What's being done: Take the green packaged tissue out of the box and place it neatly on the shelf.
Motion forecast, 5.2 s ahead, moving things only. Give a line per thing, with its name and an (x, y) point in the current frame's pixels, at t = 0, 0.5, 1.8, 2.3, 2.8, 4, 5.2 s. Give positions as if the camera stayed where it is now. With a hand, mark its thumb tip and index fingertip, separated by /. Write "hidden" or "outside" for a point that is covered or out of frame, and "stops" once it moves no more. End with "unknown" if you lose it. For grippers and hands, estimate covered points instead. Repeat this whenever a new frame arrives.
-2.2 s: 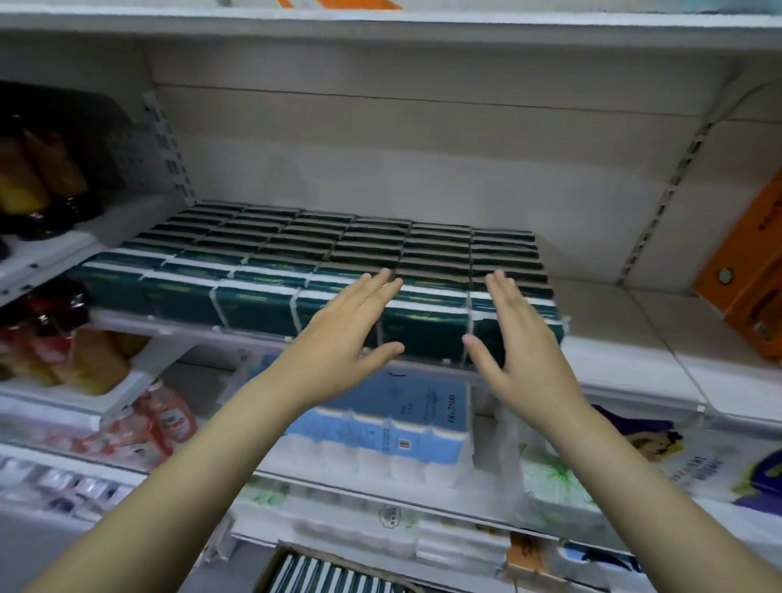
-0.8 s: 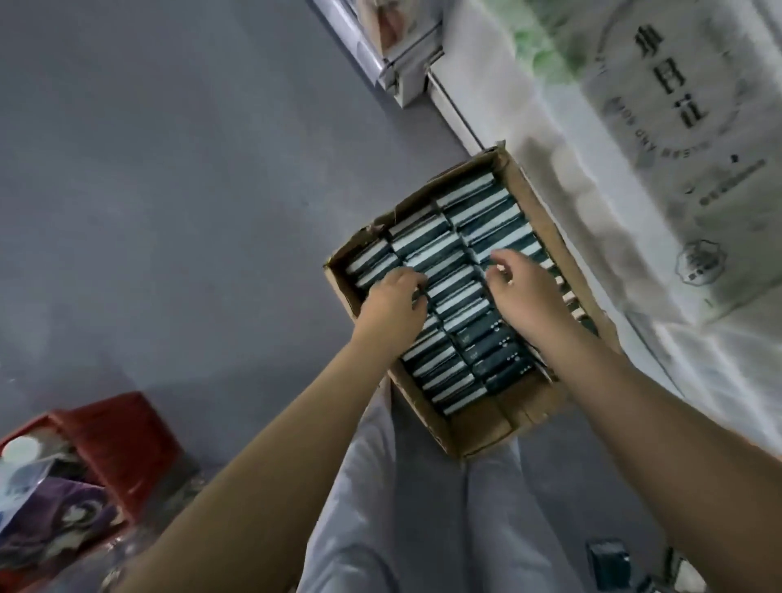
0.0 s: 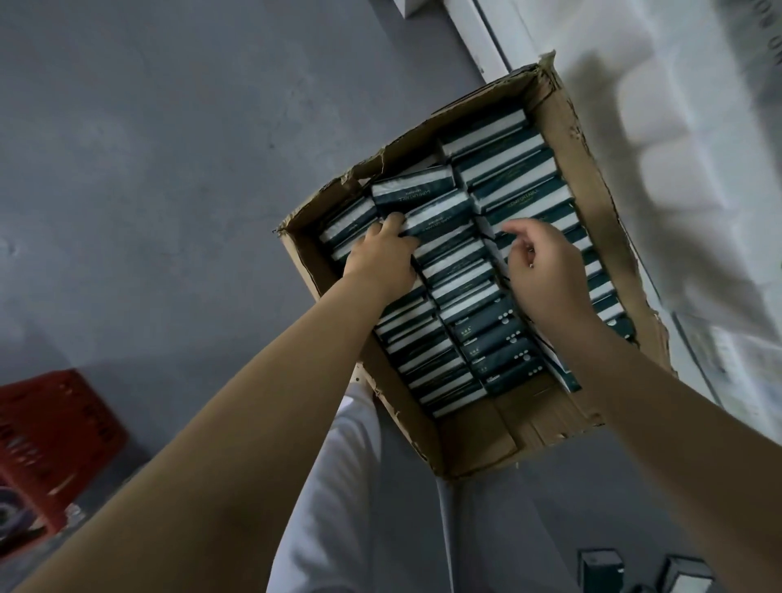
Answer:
green tissue pack: (437, 215) (445, 279) (599, 269) hidden hidden hidden hidden
green tissue pack: (413, 187) (413, 187) (418, 257) hidden hidden hidden hidden
left hand: (410, 264)/(417, 235) (396, 289)/(410, 282) (410, 310)/(399, 284) unknown
right hand: (518, 239)/(504, 221) (468, 260)/(489, 220) (596, 283)/(631, 261) unknown

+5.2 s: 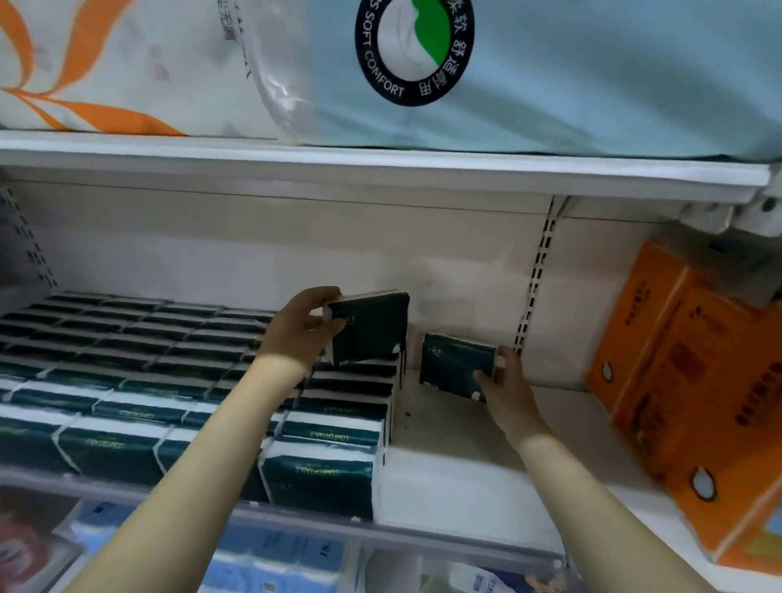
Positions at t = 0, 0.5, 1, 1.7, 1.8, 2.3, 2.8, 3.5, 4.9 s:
green tissue pack: (457, 366) (439, 357) (440, 355) (441, 337) stops
green tissue pack: (368, 328) (363, 321) (361, 323) (400, 340) (422, 329) (455, 367) (438, 369) stops
left hand: (339, 316)/(339, 288) (337, 318)/(336, 296) (342, 327)/(329, 309) (363, 336)/(368, 314) (366, 334)/(366, 309) (363, 337)/(361, 312) (366, 343)/(365, 321) (345, 329)/(349, 320) outside
right hand: (476, 368)/(491, 347) (459, 382)/(471, 369) (452, 378)/(474, 364) (424, 353)/(428, 337) (445, 350)/(447, 338) (479, 384)/(483, 374) (447, 385)/(463, 369) (467, 375)/(494, 359) outside

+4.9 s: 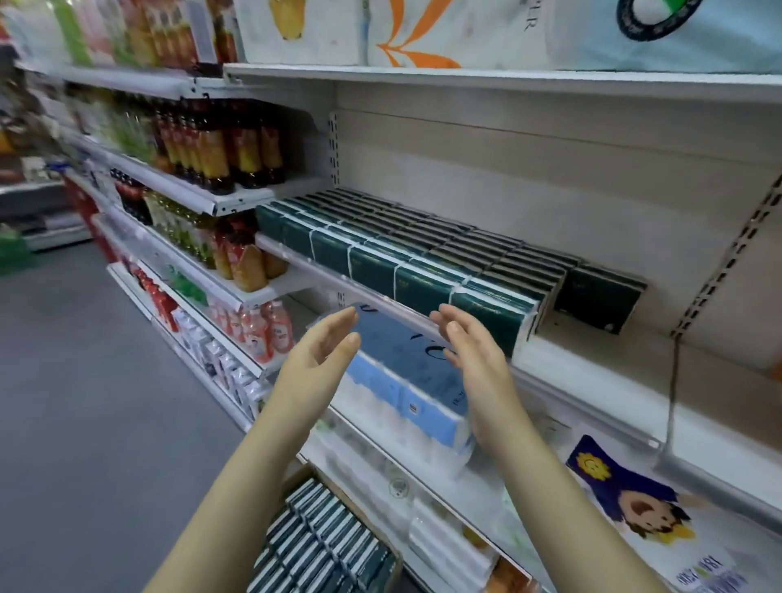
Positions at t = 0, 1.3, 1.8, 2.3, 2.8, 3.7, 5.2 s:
green tissue pack: hidden (301, 492) (301, 492) (301, 492) (297, 494) (265, 516) (230, 449)
green tissue pack: hidden (308, 493) (308, 493) (308, 493) (308, 493) (308, 493) (273, 411)
left hand: (355, 331)/(356, 304) (216, 459)/(220, 450) (248, 509)/(250, 503) (260, 518)/(262, 513) (257, 514)/(259, 510) (253, 521)/(254, 524) (227, 453)/(221, 457)
right hand: (447, 324)/(435, 305) (284, 437)/(272, 433) (279, 463)/(280, 465) (283, 487)/(290, 485) (288, 498)/(286, 495) (299, 494)/(290, 493) (273, 410)/(282, 403)

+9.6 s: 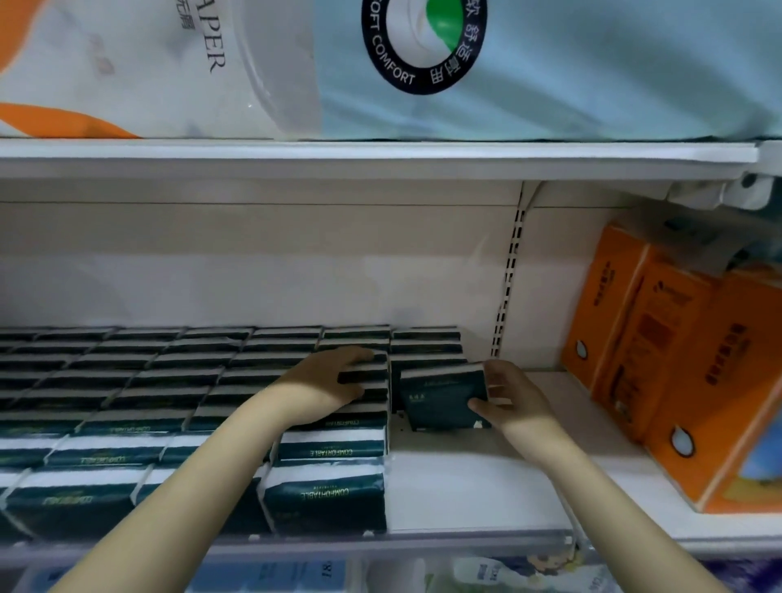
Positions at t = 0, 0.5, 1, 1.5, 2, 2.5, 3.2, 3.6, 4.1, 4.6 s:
green tissue pack: (445, 397) (431, 399) (430, 400) (424, 406) stops
left hand: (367, 385)/(377, 348) (367, 388)/(373, 364) (373, 382)/(381, 354) (367, 382)/(367, 345) outside outside outside outside outside outside
right hand: (466, 400)/(476, 369) (429, 408)/(456, 351) (425, 399)/(460, 336) (466, 400)/(450, 340) outside/(372, 566) outside outside outside outside outside

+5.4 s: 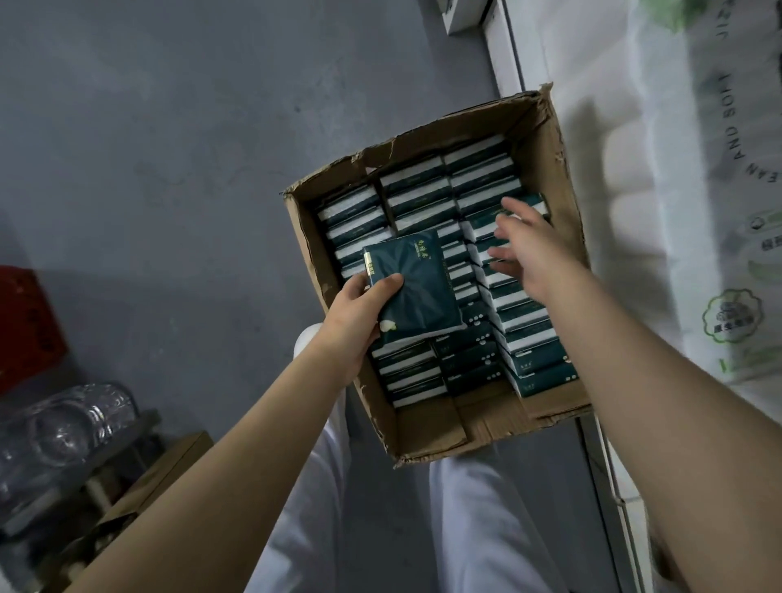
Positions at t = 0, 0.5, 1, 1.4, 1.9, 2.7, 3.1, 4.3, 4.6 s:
green tissue pack: (413, 286) (404, 286) (390, 212) hidden hidden hidden hidden hidden hidden
green tissue pack: (508, 218) (502, 209) (720, 131) hidden hidden hidden hidden hidden hidden
left hand: (400, 279)/(397, 274) (391, 278)/(385, 274) (335, 221)/(288, 171) unknown
right hand: (499, 217)/(499, 197) (482, 205)/(478, 200) (644, 224)/(743, 184) unknown

